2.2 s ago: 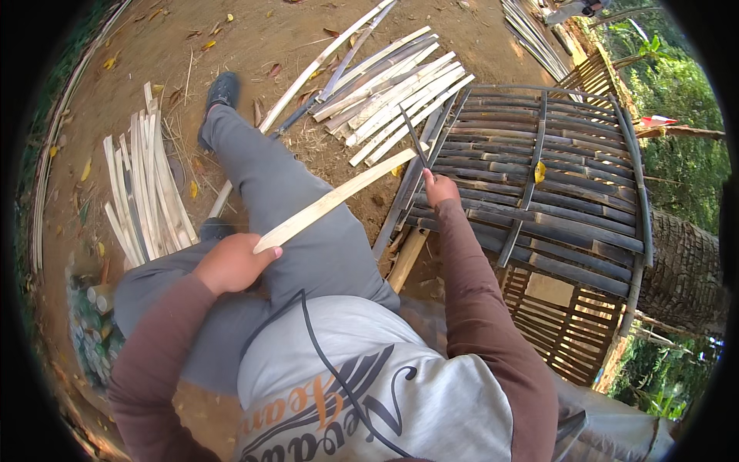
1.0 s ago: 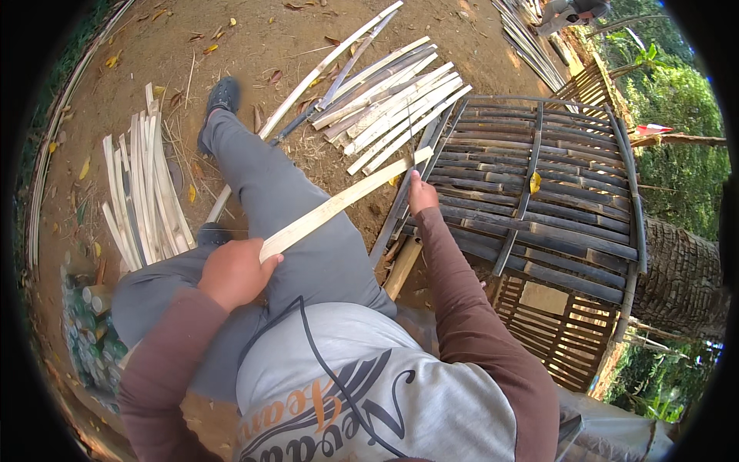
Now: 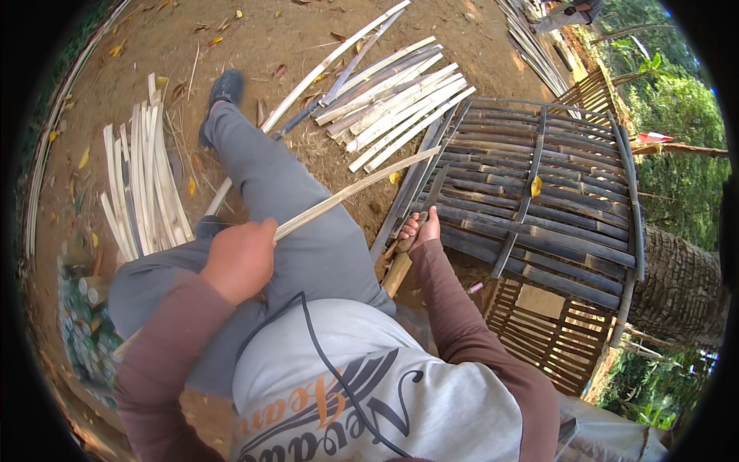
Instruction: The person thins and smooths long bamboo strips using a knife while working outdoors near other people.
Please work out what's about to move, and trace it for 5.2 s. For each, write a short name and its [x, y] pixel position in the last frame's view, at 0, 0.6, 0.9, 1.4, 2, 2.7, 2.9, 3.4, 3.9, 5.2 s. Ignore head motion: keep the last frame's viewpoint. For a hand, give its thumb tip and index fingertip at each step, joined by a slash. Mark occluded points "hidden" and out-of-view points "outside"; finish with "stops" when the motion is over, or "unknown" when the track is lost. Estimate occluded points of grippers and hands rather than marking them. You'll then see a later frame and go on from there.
long dark knife with wooden handle: [432, 196] [414, 161] [397, 167] [381, 177] [374, 165] [379, 163] [433, 171] [416, 190] [425, 160] [412, 165]
left hand: [273, 246]/[263, 243] [277, 254]/[278, 250] [274, 255]/[276, 251] [271, 257]/[272, 252] [283, 240]/[275, 237] stops
right hand: [432, 205]/[415, 218] [409, 196]/[413, 212] [403, 206]/[408, 211] [393, 214]/[398, 216] [384, 206]/[389, 209] [400, 200]/[401, 200] [424, 198]/[427, 201] [401, 211]/[402, 220] [407, 195]/[408, 199] [408, 200]/[409, 202]

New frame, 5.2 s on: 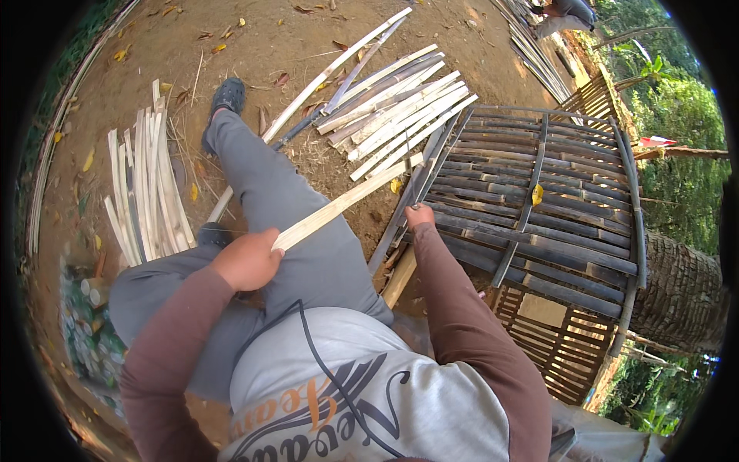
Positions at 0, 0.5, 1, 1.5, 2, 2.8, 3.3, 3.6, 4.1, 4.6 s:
long pale bamboo strip: [327, 213] [326, 212] [327, 209] [331, 208] [324, 205] [331, 208] [323, 201] [325, 228] [329, 230] [323, 227]
long dark knife with wooden handle: [411, 173] [397, 182] [380, 187] [444, 165] [386, 190] [381, 183] [374, 168] [388, 188] [426, 194] [377, 192]
left hand: [280, 251]/[270, 250] [277, 254]/[267, 251] [278, 252]/[270, 250] [282, 249]/[272, 247] [272, 253]/[256, 252] [282, 251]/[269, 250] [275, 252]/[263, 257] [272, 273]/[263, 281] [275, 275]/[263, 281] [263, 276]/[250, 277]
right hand: [407, 208]/[408, 211] [397, 216]/[399, 222] [382, 226]/[385, 228] [429, 186]/[429, 193] [397, 232]/[399, 232] [387, 224]/[391, 227] [390, 211]/[395, 210] [399, 226]/[402, 227] [424, 220]/[426, 221] [400, 232]/[403, 233]

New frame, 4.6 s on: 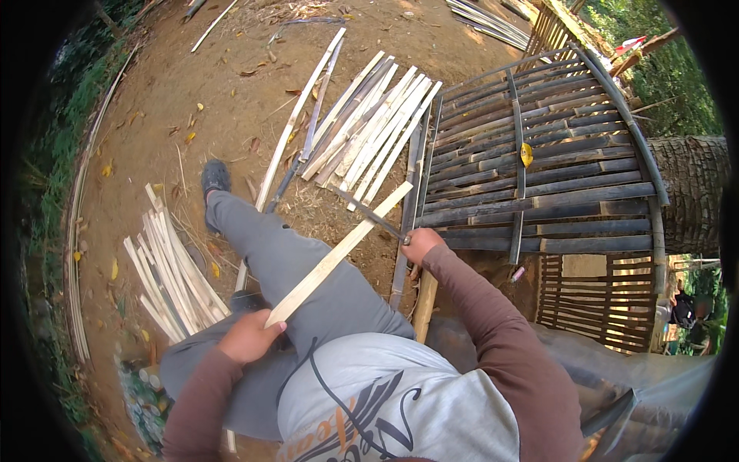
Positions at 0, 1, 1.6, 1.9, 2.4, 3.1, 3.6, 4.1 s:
long pale bamboo strip: [323, 267] [329, 241] [330, 243] [325, 249] [325, 262] [323, 257] [318, 262] [315, 265]
long dark knife with wooden handle: [372, 215] [397, 200] [404, 193] [362, 203] [408, 193] [383, 206] [365, 216] hidden
left hand: [282, 325]/[274, 328] [263, 312]/[258, 307] [265, 316]/[261, 316] [272, 317]/[265, 315] [279, 322]/[263, 325] [279, 316]/[264, 319] [276, 320]/[262, 323] [270, 317]/[256, 316]
right hand: [405, 244]/[411, 244] [405, 241]/[406, 241] [410, 233]/[412, 234] [387, 244]/[388, 243] [417, 230]/[421, 230] [417, 236]/[420, 237] [390, 250]/[395, 249] [398, 214]/[406, 220]

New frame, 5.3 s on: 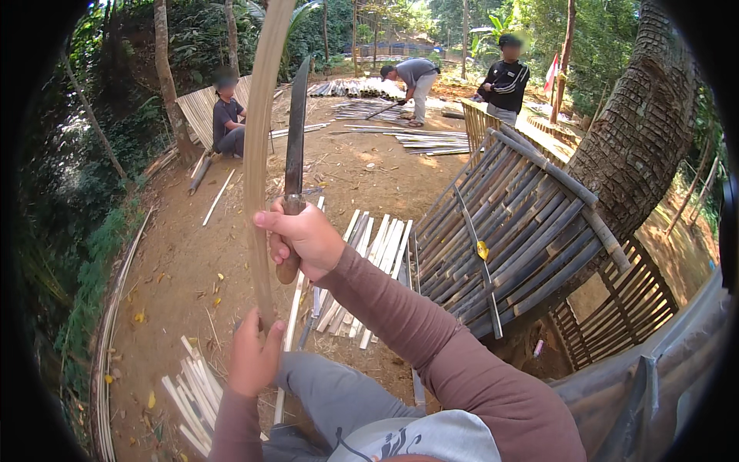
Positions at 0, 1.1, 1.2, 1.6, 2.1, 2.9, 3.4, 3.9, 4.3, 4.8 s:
long pale bamboo strip: [256, 173] [341, 372] [346, 372] [348, 372] [355, 369] [359, 359] stops
long dark knife with wooden handle: [296, 156] [342, 371] [344, 368] [353, 356] [351, 365] [351, 370] [359, 360] [364, 354] [352, 365] [361, 335]
left hand: [274, 323]/[263, 311] [324, 420]/[323, 428] [326, 420]/[323, 427] [328, 421]/[325, 428] [334, 420]/[329, 423] [337, 415]/[334, 415] [334, 416]/[333, 418] stops
right hand: [260, 219]/[280, 225] [367, 378]/[384, 383] [367, 380]/[385, 383] [368, 370]/[386, 375] [376, 376]/[394, 379] [377, 376]/[393, 379] [383, 363]/[398, 369] [388, 364]/[400, 367] [377, 371]/[393, 376] [382, 349]/[396, 358]

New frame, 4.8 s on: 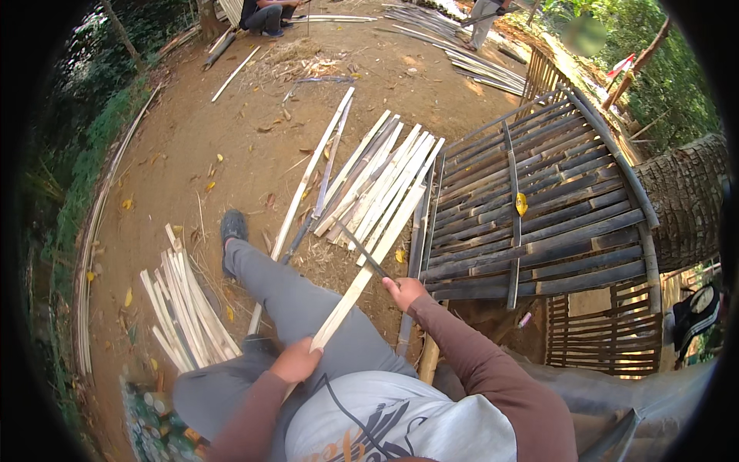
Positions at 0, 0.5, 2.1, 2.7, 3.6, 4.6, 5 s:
long pale bamboo strip: [356, 286] [353, 294] [336, 296] [319, 303] [317, 307] stops
long dark knife with wooden handle: [366, 254] [398, 235] [404, 222] [396, 232] [426, 247] [341, 286] [337, 286]
left hand: [320, 349]/[315, 354] [320, 350]/[314, 350] [262, 377]/[254, 386] [246, 381]/[238, 385] [244, 383]/[235, 389] [253, 391]/[241, 395] [251, 395]/[240, 399]
right hand: [386, 278]/[396, 290] [405, 261]/[414, 276] [417, 254]/[422, 274] [404, 255]/[409, 270] [423, 259]/[429, 276] [371, 299]/[386, 305] [367, 305]/[382, 310]

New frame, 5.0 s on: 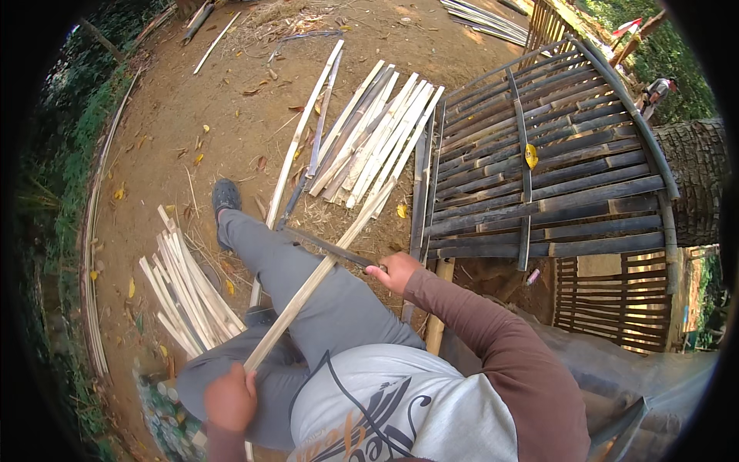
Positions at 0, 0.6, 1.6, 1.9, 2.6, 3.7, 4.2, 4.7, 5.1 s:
long pale bamboo strip: [312, 281] [318, 277] [295, 312] [289, 321] [290, 314] [290, 227] [208, 164] [178, 196] [183, 201]
long dark knife with wooden handle: [336, 249] [438, 202] [404, 219] [410, 194] [429, 196] [281, 243] [215, 174] [190, 207] [193, 206]
left hand: [252, 377]/[242, 383] [242, 378]/[231, 382] [236, 419]/[222, 425] [255, 402]/[230, 384] [256, 380]/[248, 363] [271, 284]/[256, 281] [198, 252]/[189, 248] [182, 262]/[175, 262] [187, 273]/[179, 270]
right hand: [368, 269]/[385, 273] [436, 213]/[433, 230] [415, 233]/[419, 256] [420, 219]/[417, 245] [429, 211]/[438, 227] [329, 280]/[353, 276] [261, 213]/[288, 205] [238, 229]/[265, 217] [242, 231]/[268, 216]

